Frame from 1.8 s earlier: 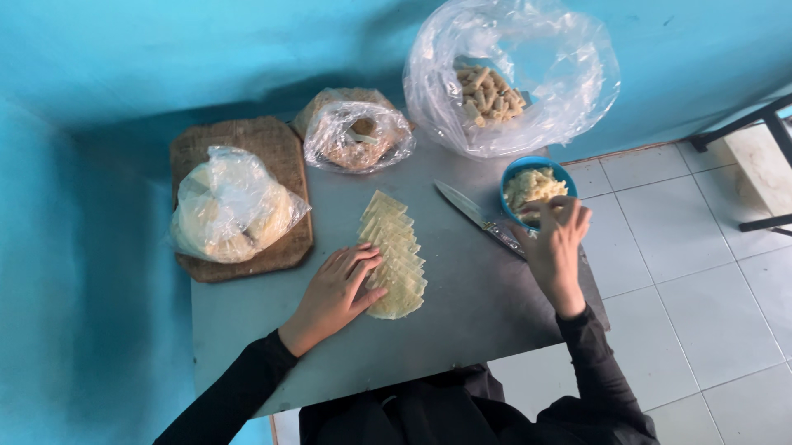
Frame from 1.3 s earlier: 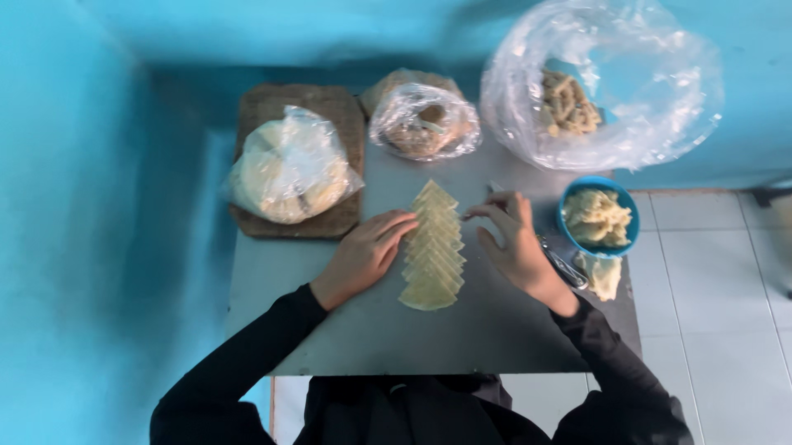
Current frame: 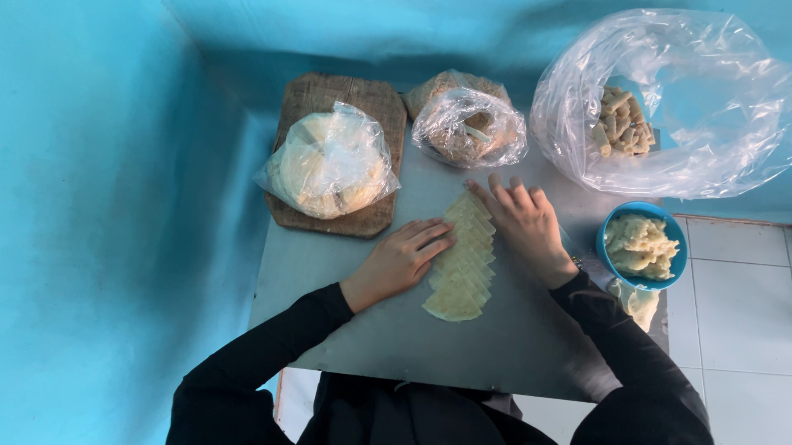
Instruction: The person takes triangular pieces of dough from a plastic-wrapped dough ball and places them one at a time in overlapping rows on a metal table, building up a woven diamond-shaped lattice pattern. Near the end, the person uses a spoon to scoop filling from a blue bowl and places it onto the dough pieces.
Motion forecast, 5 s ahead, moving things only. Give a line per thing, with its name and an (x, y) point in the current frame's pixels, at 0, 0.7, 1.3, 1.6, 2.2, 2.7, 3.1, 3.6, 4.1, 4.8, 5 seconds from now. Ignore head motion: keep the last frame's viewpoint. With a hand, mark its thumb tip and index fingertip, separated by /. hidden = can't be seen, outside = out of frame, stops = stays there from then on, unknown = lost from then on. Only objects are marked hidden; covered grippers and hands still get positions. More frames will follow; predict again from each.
left hand: (427, 260)/(452, 239) (427, 259)/(453, 237) (434, 257)/(445, 249) (434, 258)/(444, 249) (445, 274)/(444, 235) (448, 289)/(443, 232) (449, 291)/(444, 233) (451, 293)/(445, 233) (453, 293)/(448, 235) (435, 289)/(442, 234) (434, 289)/(441, 233)
right hand: (506, 205)/(471, 177) (521, 204)/(482, 184) (480, 254)/(464, 227) (480, 230)/(466, 201) (498, 257)/(478, 234) (472, 316)/(456, 282) (474, 290)/(458, 259) (479, 252)/(464, 224) (479, 217)/(469, 187) (568, 286)/(612, 254) (579, 293)/(630, 268)

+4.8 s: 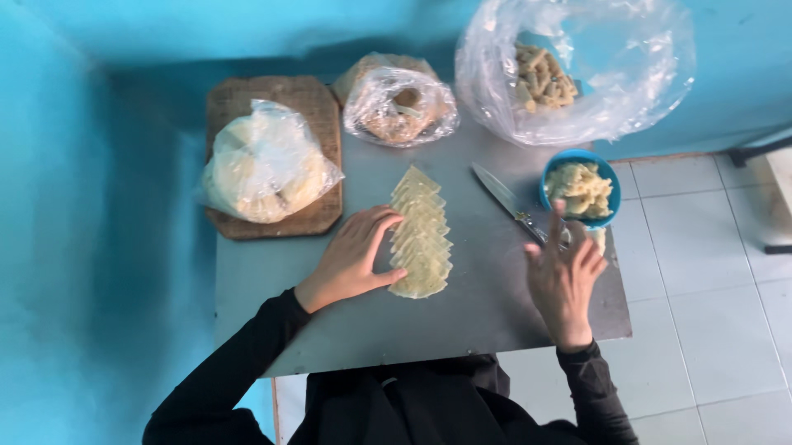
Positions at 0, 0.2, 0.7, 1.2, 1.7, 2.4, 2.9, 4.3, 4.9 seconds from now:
pale plastic spoon: (406, 111) (406, 111) (406, 111) (406, 111) (406, 111) (406, 111) (409, 108) (427, 98) (448, 199)
left hand: (403, 272)/(399, 217) (402, 273)/(397, 216) (400, 273)/(396, 218) (402, 275)/(399, 221) (402, 276)/(399, 223) (403, 273)/(402, 221) (408, 273)/(408, 221) (398, 283)/(396, 264) (397, 286)/(396, 271)
right hand: (527, 243)/(560, 205) (539, 249)/(579, 215) (538, 269)/(568, 237) (536, 237)/(571, 229) (543, 246)/(571, 218) (481, 223)/(489, 187) (409, 105)/(425, 85) (465, 83)/(449, 84) (502, 187)/(483, 185)

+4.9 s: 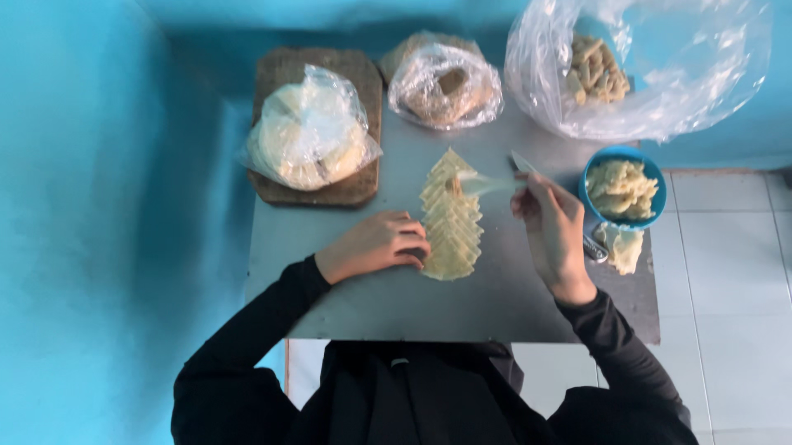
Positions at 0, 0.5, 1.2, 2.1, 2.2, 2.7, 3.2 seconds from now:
pale plastic spoon: (485, 184) (477, 255) (471, 256) (469, 258) (469, 258) (476, 253) (502, 182)
right hand: (538, 180)/(518, 177) (518, 254)/(503, 251) (509, 268)/(500, 264) (506, 273)/(499, 267) (507, 272)/(499, 267) (520, 254)/(505, 251) (560, 194)/(543, 186)

